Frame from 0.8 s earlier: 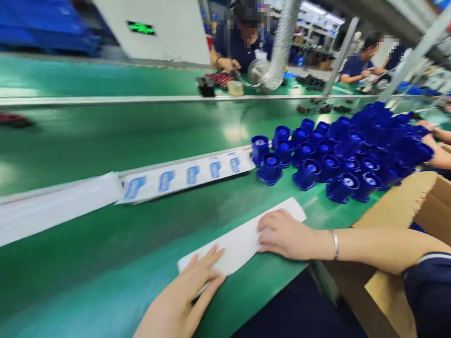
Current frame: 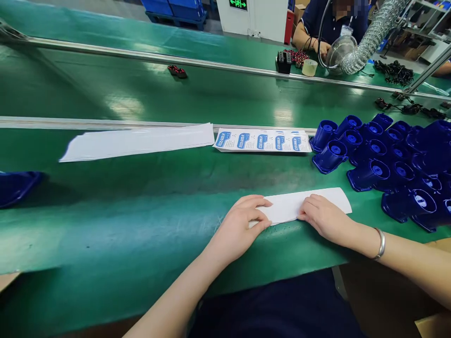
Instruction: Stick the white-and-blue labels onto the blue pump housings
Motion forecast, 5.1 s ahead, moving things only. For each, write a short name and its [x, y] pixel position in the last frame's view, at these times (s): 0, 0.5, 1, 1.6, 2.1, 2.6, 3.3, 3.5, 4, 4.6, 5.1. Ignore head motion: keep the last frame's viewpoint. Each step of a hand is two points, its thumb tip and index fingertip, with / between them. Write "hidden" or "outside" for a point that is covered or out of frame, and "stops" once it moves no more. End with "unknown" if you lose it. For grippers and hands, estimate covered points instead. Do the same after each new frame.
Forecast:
strip of label backing paper: [290, 207] [289, 206] [289, 206] [291, 202] [290, 203] [280, 200] [276, 199] [274, 198] [275, 196] stops
left hand: [270, 220]/[269, 231] [270, 220]/[267, 231] [266, 220]/[262, 229] [268, 213]/[264, 222] [270, 213]/[264, 223] [264, 209]/[256, 220] [260, 206]/[251, 220] [258, 204]/[253, 217] [255, 202]/[249, 214] stops
right hand: [299, 215]/[304, 219] [290, 218]/[297, 222] [294, 217]/[300, 220] [301, 210]/[307, 216] [298, 214]/[305, 219] [309, 212]/[312, 216] [301, 206]/[307, 211] [300, 205]/[306, 209] [312, 203]/[316, 207] [320, 204]/[322, 206] [321, 199]/[323, 203]

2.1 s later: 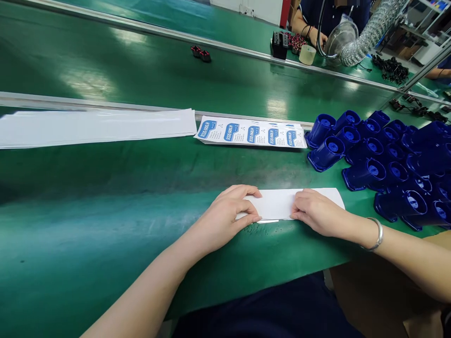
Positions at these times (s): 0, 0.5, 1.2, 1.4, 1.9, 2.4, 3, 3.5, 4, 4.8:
strip of label backing paper: [283, 204] [272, 200] [268, 200] [266, 198] [267, 196] [270, 194] [270, 194] [267, 194] [269, 190] [273, 190]
left hand: [261, 215]/[254, 226] [254, 211]/[245, 223] [250, 208]/[239, 223] [247, 206]/[241, 219] [244, 204]/[237, 215] [245, 202]/[237, 214] [244, 202]/[237, 211] [239, 206]/[235, 213] [242, 198]/[235, 210] [244, 192]/[230, 203]
right hand: [292, 215]/[298, 221] [303, 213]/[306, 217] [295, 207]/[301, 212] [294, 205]/[299, 209] [306, 204]/[310, 208] [315, 204]/[316, 207] [316, 200]/[317, 203] [312, 200]/[316, 202] [311, 190]/[315, 193] [305, 190]/[313, 194]

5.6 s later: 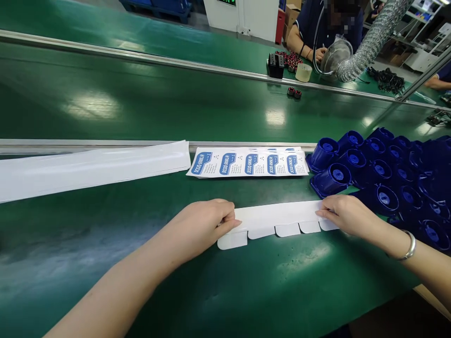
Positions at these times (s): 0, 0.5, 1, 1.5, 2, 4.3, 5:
strip of label backing paper: [275, 221] [274, 224] [282, 238] [276, 236] [287, 247] [278, 234] [278, 234]
blue pump housing: hidden hidden hidden hidden hidden outside [201, 193]
white-and-blue label: hidden hidden hidden hidden [234, 232] outside [215, 280]
left hand: [236, 219]/[220, 231] [237, 217]/[238, 210] [228, 209]/[233, 182] [238, 226]/[246, 206] [240, 235]/[247, 186] unknown
right hand: [321, 211]/[328, 219] [315, 212]/[321, 215] [325, 218]/[331, 224] [292, 247]/[294, 250] [300, 207]/[298, 211] outside [212, 280]/[255, 241]

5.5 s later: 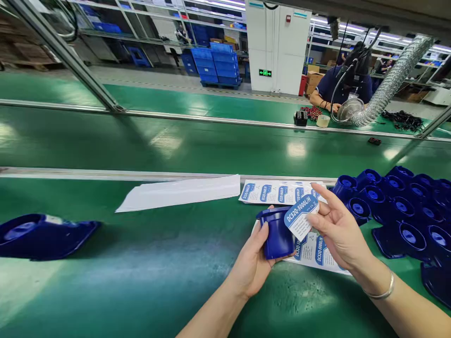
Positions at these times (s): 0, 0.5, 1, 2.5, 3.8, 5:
white-and-blue label: [302, 216] [300, 234] [298, 235] [295, 231] stops
left hand: [269, 221]/[272, 210] [272, 224]/[265, 206] [276, 226]/[265, 203] [273, 230]/[261, 209] [274, 229]/[263, 210] [283, 235]/[264, 209]
right hand: [308, 217]/[312, 193] [297, 238]/[304, 227] [292, 239]/[300, 232] [289, 233]/[297, 229] stops

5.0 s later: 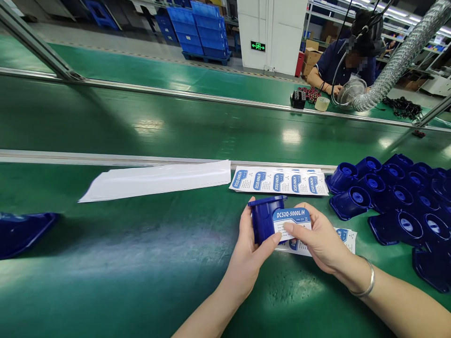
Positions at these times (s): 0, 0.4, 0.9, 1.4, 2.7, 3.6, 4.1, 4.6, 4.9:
blue pump housing: [267, 219] [265, 224] [268, 219] [259, 219] [272, 227] [288, 235] [290, 232] [287, 233] [283, 231]
white-and-blue label: [292, 223] [289, 228] [291, 218] [278, 222] [274, 235] [285, 237] [287, 234] [284, 235] [280, 232]
left hand: [278, 228]/[257, 199] [268, 218]/[252, 200] [288, 238]/[255, 197] [261, 217]/[258, 202] [258, 222]/[271, 215] [276, 221]/[291, 218] [295, 246]/[290, 213] [277, 222]/[287, 210] [295, 237]/[288, 214]
right hand: [287, 226]/[293, 221] [282, 231]/[289, 227] [294, 214]/[295, 214] [292, 217]/[298, 218] [289, 219]/[298, 218] [297, 212]/[294, 192] [298, 211]/[298, 187] [295, 215]/[293, 192] [296, 217]/[294, 192]

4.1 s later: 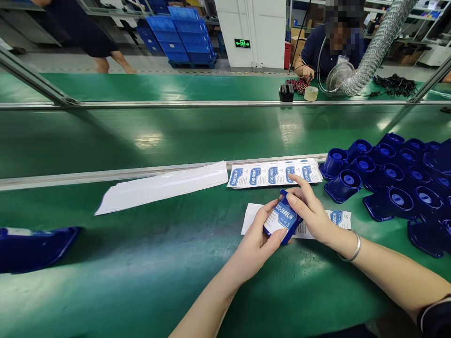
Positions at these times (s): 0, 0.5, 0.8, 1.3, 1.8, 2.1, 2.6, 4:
blue pump housing: [283, 218] [280, 219] [277, 218] [274, 224] [276, 230] [275, 225] [278, 223] [280, 233]
white-and-blue label: [280, 221] [277, 221] [274, 219] [271, 228] [272, 237] [272, 228] [275, 228] [279, 230]
left hand: [287, 230]/[283, 202] [269, 210]/[280, 200] [286, 221]/[281, 203] [260, 204]/[273, 205] [271, 211]/[276, 209] [280, 219]/[279, 206] [276, 216]/[278, 206] [293, 232]/[286, 210]
right hand: [287, 198]/[288, 177] [285, 202]/[284, 182] [286, 204]/[284, 182] [290, 217]/[276, 190] [286, 230]/[272, 203] [287, 215]/[280, 192] [288, 216]/[281, 189] [277, 207]/[272, 202]

